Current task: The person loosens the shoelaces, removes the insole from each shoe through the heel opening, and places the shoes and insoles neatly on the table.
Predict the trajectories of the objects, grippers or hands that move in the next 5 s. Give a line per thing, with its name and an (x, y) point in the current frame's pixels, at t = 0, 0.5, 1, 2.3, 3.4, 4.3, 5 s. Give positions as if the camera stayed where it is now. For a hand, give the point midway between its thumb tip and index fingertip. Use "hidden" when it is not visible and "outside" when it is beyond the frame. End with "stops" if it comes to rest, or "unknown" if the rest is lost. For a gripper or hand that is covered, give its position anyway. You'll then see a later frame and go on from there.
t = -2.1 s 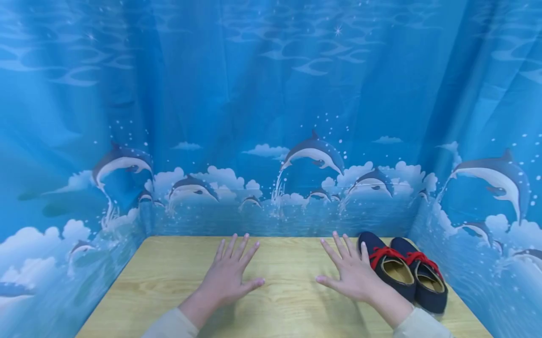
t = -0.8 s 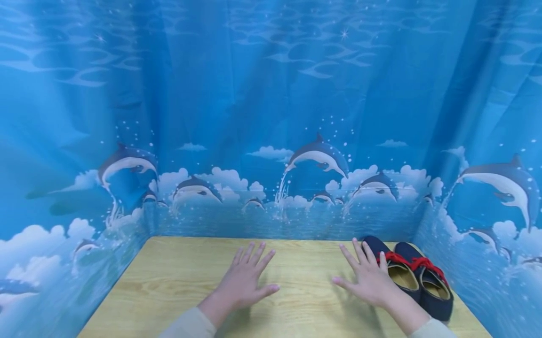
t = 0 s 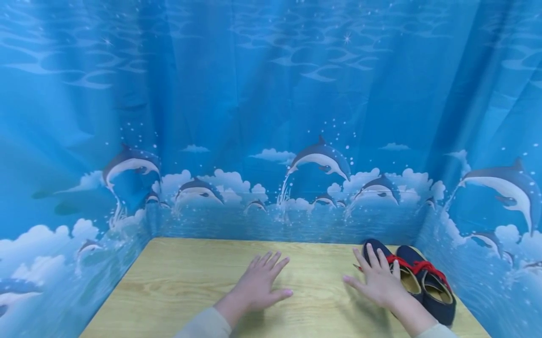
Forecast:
navy canvas shoe: (398, 271) (398, 271) (398, 271) (388, 278) (384, 279) (371, 282) (357, 282)
red shoelace: (395, 261) (395, 261) (395, 261) (376, 267) (375, 267) (366, 273) (356, 275)
right hand: (348, 261) (355, 259) (363, 261) (378, 263) (378, 269) (366, 276) (354, 279)

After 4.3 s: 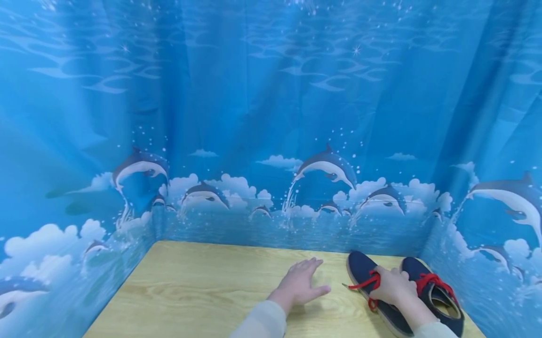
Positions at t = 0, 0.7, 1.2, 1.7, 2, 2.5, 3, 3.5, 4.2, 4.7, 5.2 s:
navy canvas shoe: (378, 292) (363, 292) (357, 293) (352, 294) (350, 295) (345, 298) (341, 299) (336, 300) (324, 302) (315, 303) (307, 304)
red shoelace: (372, 283) (362, 284) (356, 287) (351, 290) (349, 292) (347, 294) (342, 295) (338, 296) (330, 299) (322, 301) (314, 302)
left hand: (327, 273) (334, 277) (336, 279) (335, 286) (332, 288) (326, 290) (324, 288) (320, 289) unknown
right hand: (372, 286) (359, 288) (352, 292) (347, 296) (345, 297) (341, 298) (337, 301) (334, 303) (324, 307) (315, 310) (307, 312)

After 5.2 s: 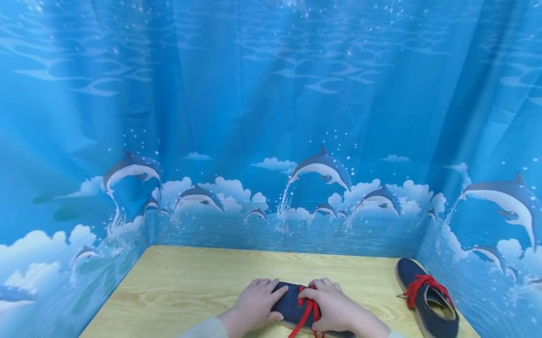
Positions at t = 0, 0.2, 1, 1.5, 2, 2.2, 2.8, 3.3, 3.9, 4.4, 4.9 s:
navy canvas shoe: (302, 308) (301, 309) (302, 309) (299, 310) (292, 310) (289, 310) stops
red shoelace: (309, 306) (307, 306) (310, 303) (306, 302) (300, 303) (298, 303) (294, 303) (293, 303) (293, 302) (294, 302) (295, 298)
right hand: (303, 316) (301, 317) (315, 308) (312, 308) (304, 308) (302, 309) (298, 309) (298, 307) (293, 288) (291, 295) (294, 276)

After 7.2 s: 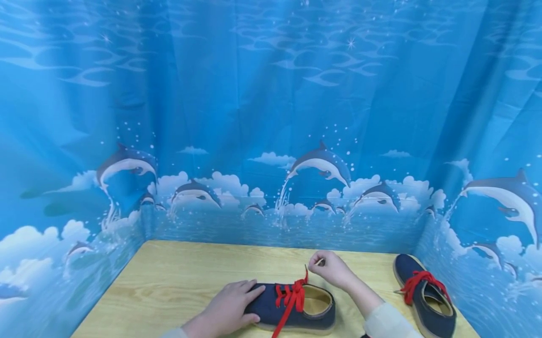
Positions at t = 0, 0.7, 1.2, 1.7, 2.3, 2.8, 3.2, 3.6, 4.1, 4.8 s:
right hand: (308, 268) (297, 283) (304, 263) (317, 246) (320, 254) (319, 263) (316, 265) (310, 268) (297, 286) (288, 304)

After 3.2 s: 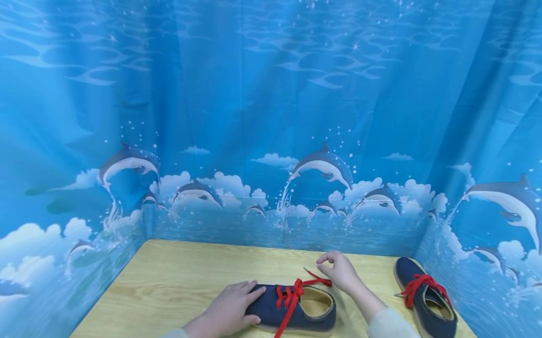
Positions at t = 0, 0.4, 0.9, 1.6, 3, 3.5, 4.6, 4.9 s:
red shoelace: (297, 290) (297, 290) (295, 291) (290, 299) (296, 283) (299, 279) (298, 284) (297, 287)
right hand: (317, 267) (311, 270) (299, 287) (289, 305) (300, 261) (313, 231) (305, 258) (306, 264)

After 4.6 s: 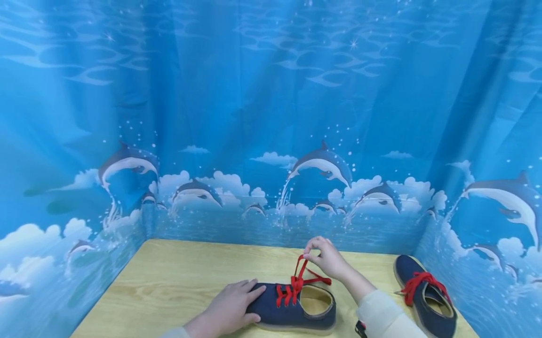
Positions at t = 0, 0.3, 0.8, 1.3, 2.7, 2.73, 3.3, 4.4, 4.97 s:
red shoelace: (297, 283) (296, 285) (296, 285) (294, 286) (303, 273) (303, 273) (300, 278) (292, 285) (287, 288)
right hand: (304, 256) (305, 262) (302, 273) (301, 285) (318, 229) (317, 229) (308, 245) (305, 267) (296, 283)

